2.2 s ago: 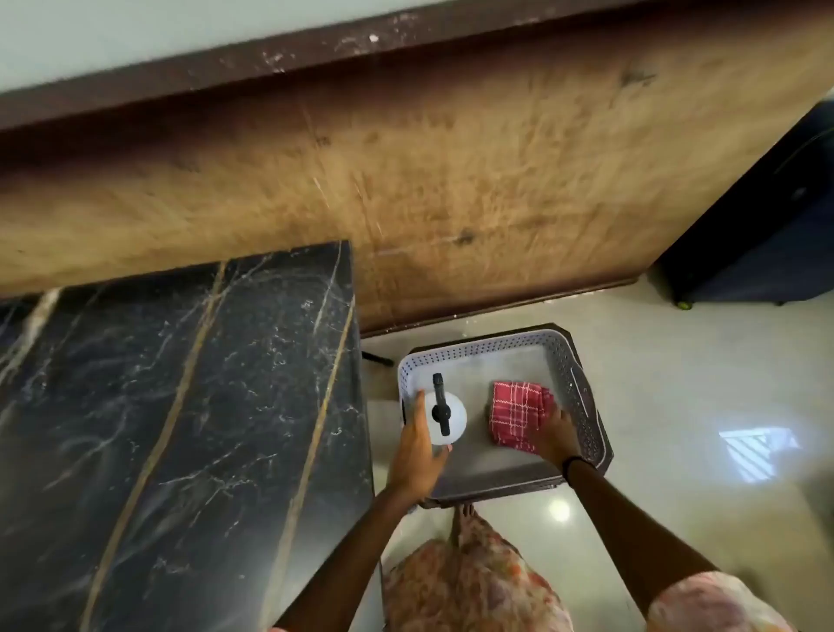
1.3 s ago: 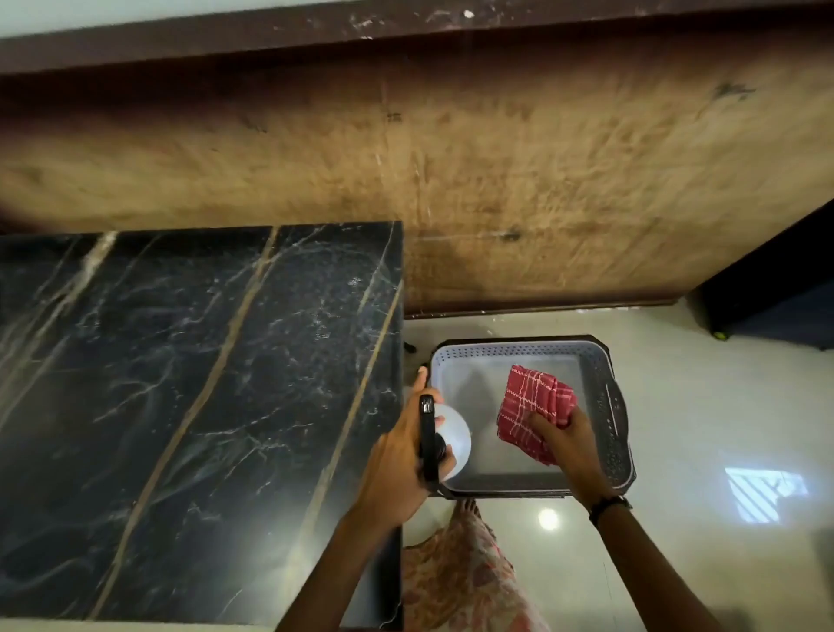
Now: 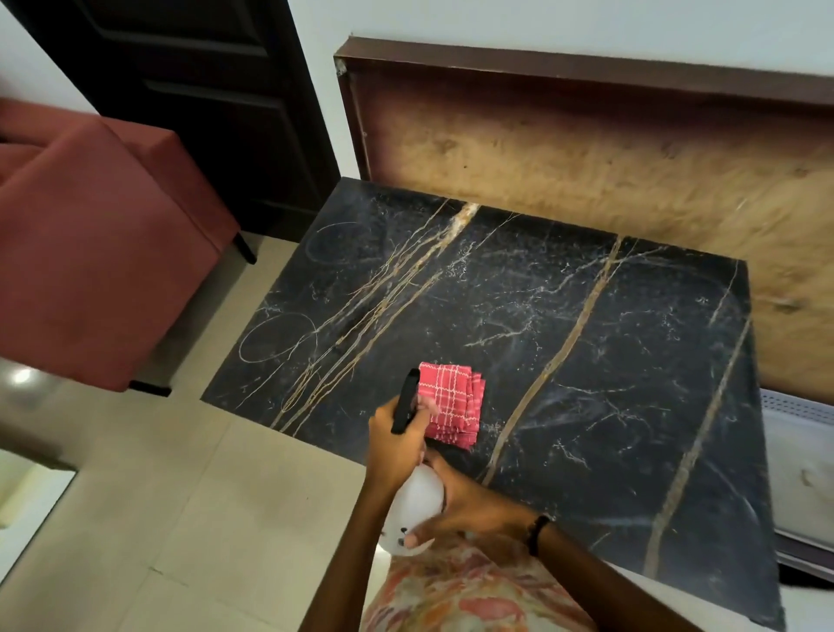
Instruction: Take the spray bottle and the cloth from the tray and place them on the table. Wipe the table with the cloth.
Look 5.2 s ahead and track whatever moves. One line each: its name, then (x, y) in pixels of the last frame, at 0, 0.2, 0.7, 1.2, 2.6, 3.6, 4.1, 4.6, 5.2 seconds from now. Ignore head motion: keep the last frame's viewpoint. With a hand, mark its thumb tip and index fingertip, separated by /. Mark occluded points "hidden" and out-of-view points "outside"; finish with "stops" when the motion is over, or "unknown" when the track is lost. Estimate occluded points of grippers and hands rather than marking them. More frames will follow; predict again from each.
white spray bottle with black trigger: (412, 486) (413, 468) (379, 487) (385, 475) (382, 471) (361, 471) (213, 432) (146, 426) (137, 419)
red checked cloth: (450, 404) (450, 404) (450, 404) (450, 404) (450, 404) (441, 401) (320, 346) (257, 386) (258, 357)
left hand: (432, 401)/(435, 404) (445, 406)/(436, 398) (423, 443)/(423, 443) (438, 436)/(432, 432) (437, 429)/(423, 424) (388, 414)/(384, 417) (236, 383)/(238, 381) (176, 386)/(164, 360) (163, 390)/(155, 350)
right hand: (404, 536)/(405, 442) (389, 510)/(403, 433) (479, 474)/(479, 446) (483, 451)/(480, 431) (474, 438)/(474, 380) (448, 402)/(463, 397) (323, 347)/(329, 339) (261, 390)/(267, 363) (238, 380)/(244, 349)

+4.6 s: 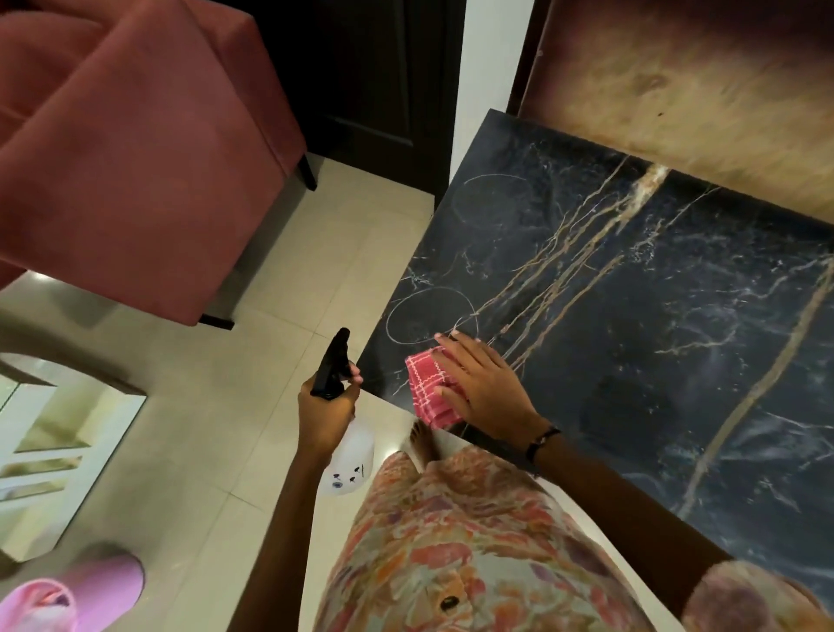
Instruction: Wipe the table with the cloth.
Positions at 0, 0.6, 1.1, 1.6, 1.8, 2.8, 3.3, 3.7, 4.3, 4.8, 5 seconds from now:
white spray bottle with black trigger: (343, 435) (328, 424) (322, 417) (327, 406) (328, 403) (372, 351) (387, 340) (402, 319) (432, 278) (448, 251) (454, 237)
red checked cloth: (438, 386) (420, 343) (418, 336) (438, 335) (389, 345) (482, 288) (484, 293) (441, 261) (460, 221) (491, 174) (492, 208)
left hand: (356, 382)/(361, 360) (337, 383)/(345, 344) (334, 378)/(341, 340) (342, 368)/(348, 330) (341, 366)/(350, 328) (387, 317)/(397, 288) (400, 305)/(409, 291) (413, 287)/(422, 273) (445, 249)/(456, 234) (460, 223)/(473, 205) (468, 208)/(478, 194)
right hand: (437, 388)/(436, 352) (395, 366)/(394, 327) (392, 364)/(391, 327) (417, 361)/(413, 324) (365, 374)/(364, 339) (457, 308)/(456, 276) (463, 318)/(458, 286) (412, 279)/(412, 254) (436, 240)/(433, 218) (463, 186)/(468, 161) (468, 225)/(461, 201)

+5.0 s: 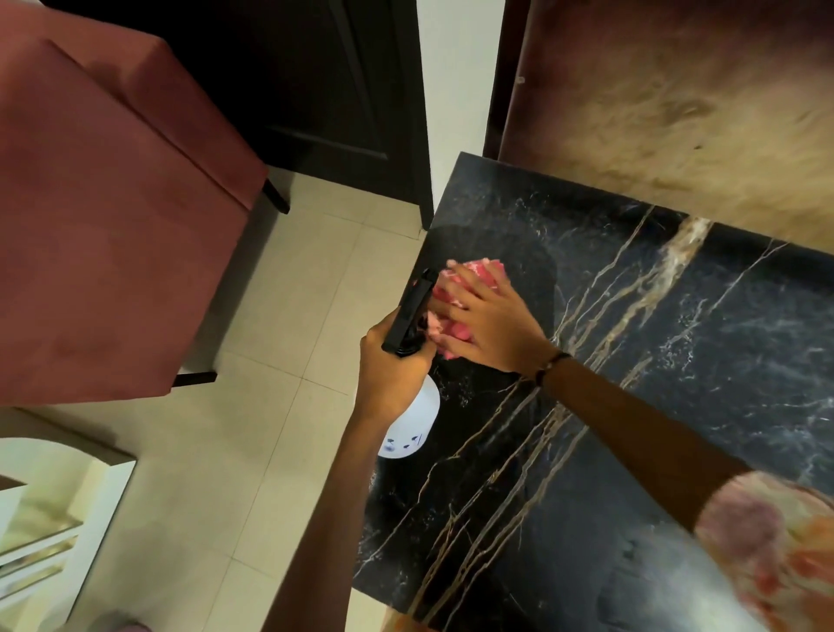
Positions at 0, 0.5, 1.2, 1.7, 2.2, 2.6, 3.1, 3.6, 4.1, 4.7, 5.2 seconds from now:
white spray bottle with black trigger: (407, 397) (421, 363) (422, 361) (427, 365) (507, 393) (547, 413) (540, 465) (537, 503) (527, 544) (518, 581) (506, 631)
red checked cloth: (468, 306) (462, 225) (492, 235) (538, 231) (618, 229) (721, 255) (723, 324) (675, 386) (572, 408) (576, 447) (561, 446)
left hand: (427, 343)/(436, 333) (438, 314)/(454, 297) (448, 309)/(462, 294) (454, 314)/(468, 302) (538, 339)/(563, 330) (587, 353)/(610, 348) (570, 400)/(595, 393) (564, 440)/(585, 429) (545, 473)/(569, 465) (539, 500)/(567, 506) (534, 550)/(555, 548)
right hand: (437, 331)/(428, 293) (431, 251)/(429, 213) (464, 256)/(462, 215) (508, 246)/(509, 206) (581, 235)/(586, 199) (682, 255)/(687, 221) (688, 338)/(681, 295) (641, 410)/(632, 360) (543, 441)/(528, 391) (549, 486)/(533, 430) (528, 472)/(518, 417)

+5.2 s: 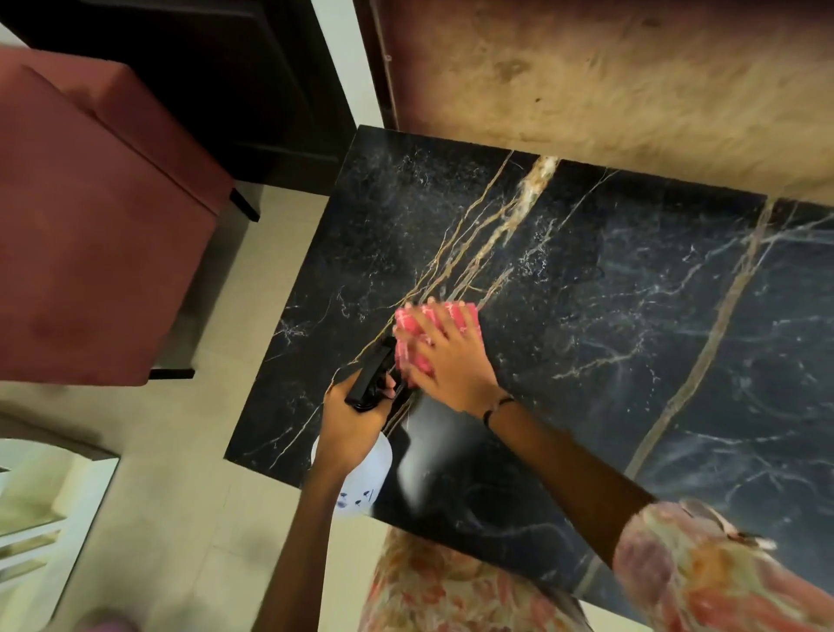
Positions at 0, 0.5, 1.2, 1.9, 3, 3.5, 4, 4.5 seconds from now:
white spray bottle with black trigger: (358, 452) (336, 516) (292, 587) (272, 598) (365, 579) (434, 571) (474, 550) (495, 532)
red checked cloth: (437, 341) (442, 350) (407, 443) (395, 494) (499, 509) (551, 505) (620, 476) (636, 435)
left hand: (389, 398)/(398, 388) (377, 456)/(379, 450) (330, 531)/(337, 524) (310, 537)/(316, 532) (406, 530)/(422, 526) (473, 519)/(494, 518) (509, 496)/(532, 490) (526, 479)/(548, 471)
right hand: (407, 362)/(403, 323) (404, 367)/(408, 326) (375, 474)/(374, 429) (367, 534)/(360, 485) (467, 540)/(463, 487) (517, 531)/(515, 476) (578, 486)/(581, 437) (596, 453)/(594, 403)

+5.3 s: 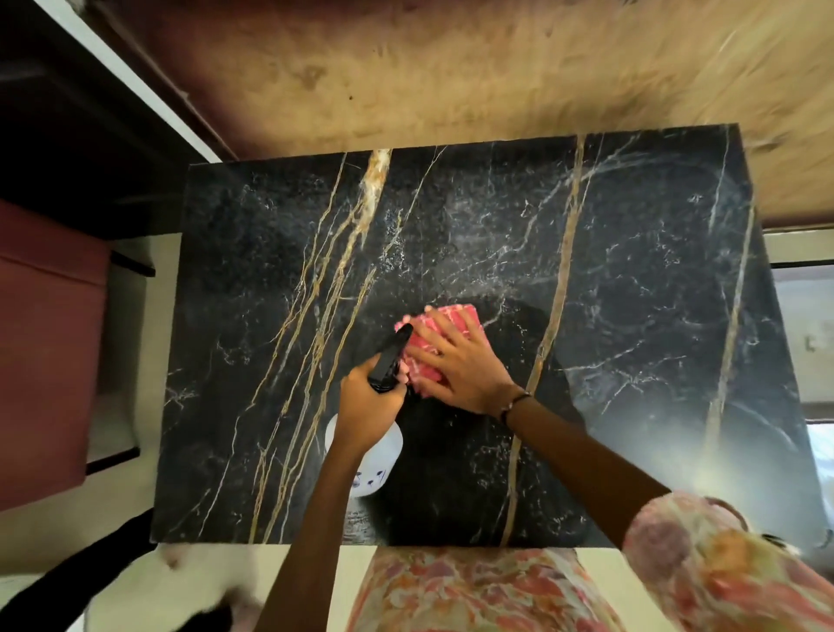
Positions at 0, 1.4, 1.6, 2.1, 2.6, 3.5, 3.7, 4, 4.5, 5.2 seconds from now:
white spray bottle with black trigger: (370, 434) (373, 304) (367, 297) (360, 298) (403, 304) (489, 294) (501, 301) (508, 320) (519, 359) (527, 423)
red checked cloth: (440, 343) (497, 218) (472, 166) (508, 192) (514, 215) (596, 150) (557, 194) (632, 196) (637, 272) (635, 299)
left hand: (400, 380)/(410, 374) (405, 253)/(414, 245) (400, 248)/(408, 237) (391, 249)/(399, 239) (436, 250)/(444, 246) (515, 244)/(530, 235) (524, 251)/(542, 242) (535, 267)/(548, 261) (539, 307)/(557, 298) (548, 365)/(565, 360)
right hand: (418, 377)/(406, 342) (473, 241)/(467, 211) (437, 177)/(442, 148) (481, 211)/(479, 181) (492, 236)/(483, 203) (561, 160)/(565, 130) (532, 214)/(523, 183) (600, 212)/(594, 184) (611, 294)/(596, 260) (609, 322)/(595, 286)

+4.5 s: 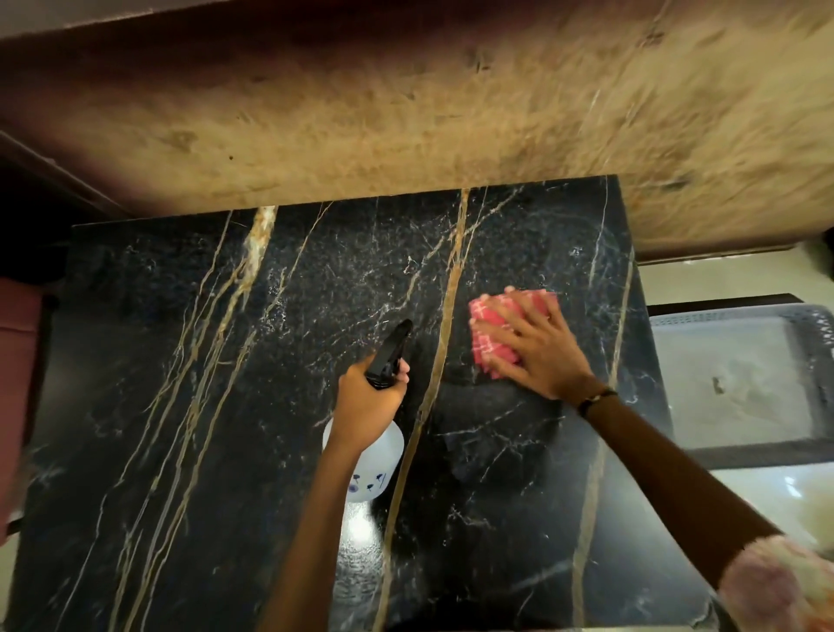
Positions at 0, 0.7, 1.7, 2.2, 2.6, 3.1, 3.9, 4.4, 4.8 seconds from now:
white spray bottle with black trigger: (370, 438) (373, 510) (373, 604) outside outside outside outside (546, 587) (549, 535)
red checked cloth: (512, 331) (511, 360) (477, 518) (448, 539) (534, 532) (640, 585) (634, 533) (621, 428) (652, 409)
left hand: (400, 377)/(411, 370) (404, 441)/(414, 438) (409, 527)/(418, 528) (396, 588)/(401, 587) (402, 623)/(407, 623) outside (558, 573)/(578, 579) (576, 496)/(592, 507) (574, 454)/(590, 456)
right hand: (486, 355)/(476, 318) (484, 384)/(476, 345) (457, 556)/(434, 510) (419, 575)/(405, 525) (494, 554)/(490, 497) (603, 603)/(592, 542) (603, 567)/(585, 513) (588, 458)/(572, 411) (627, 437)/(608, 393)

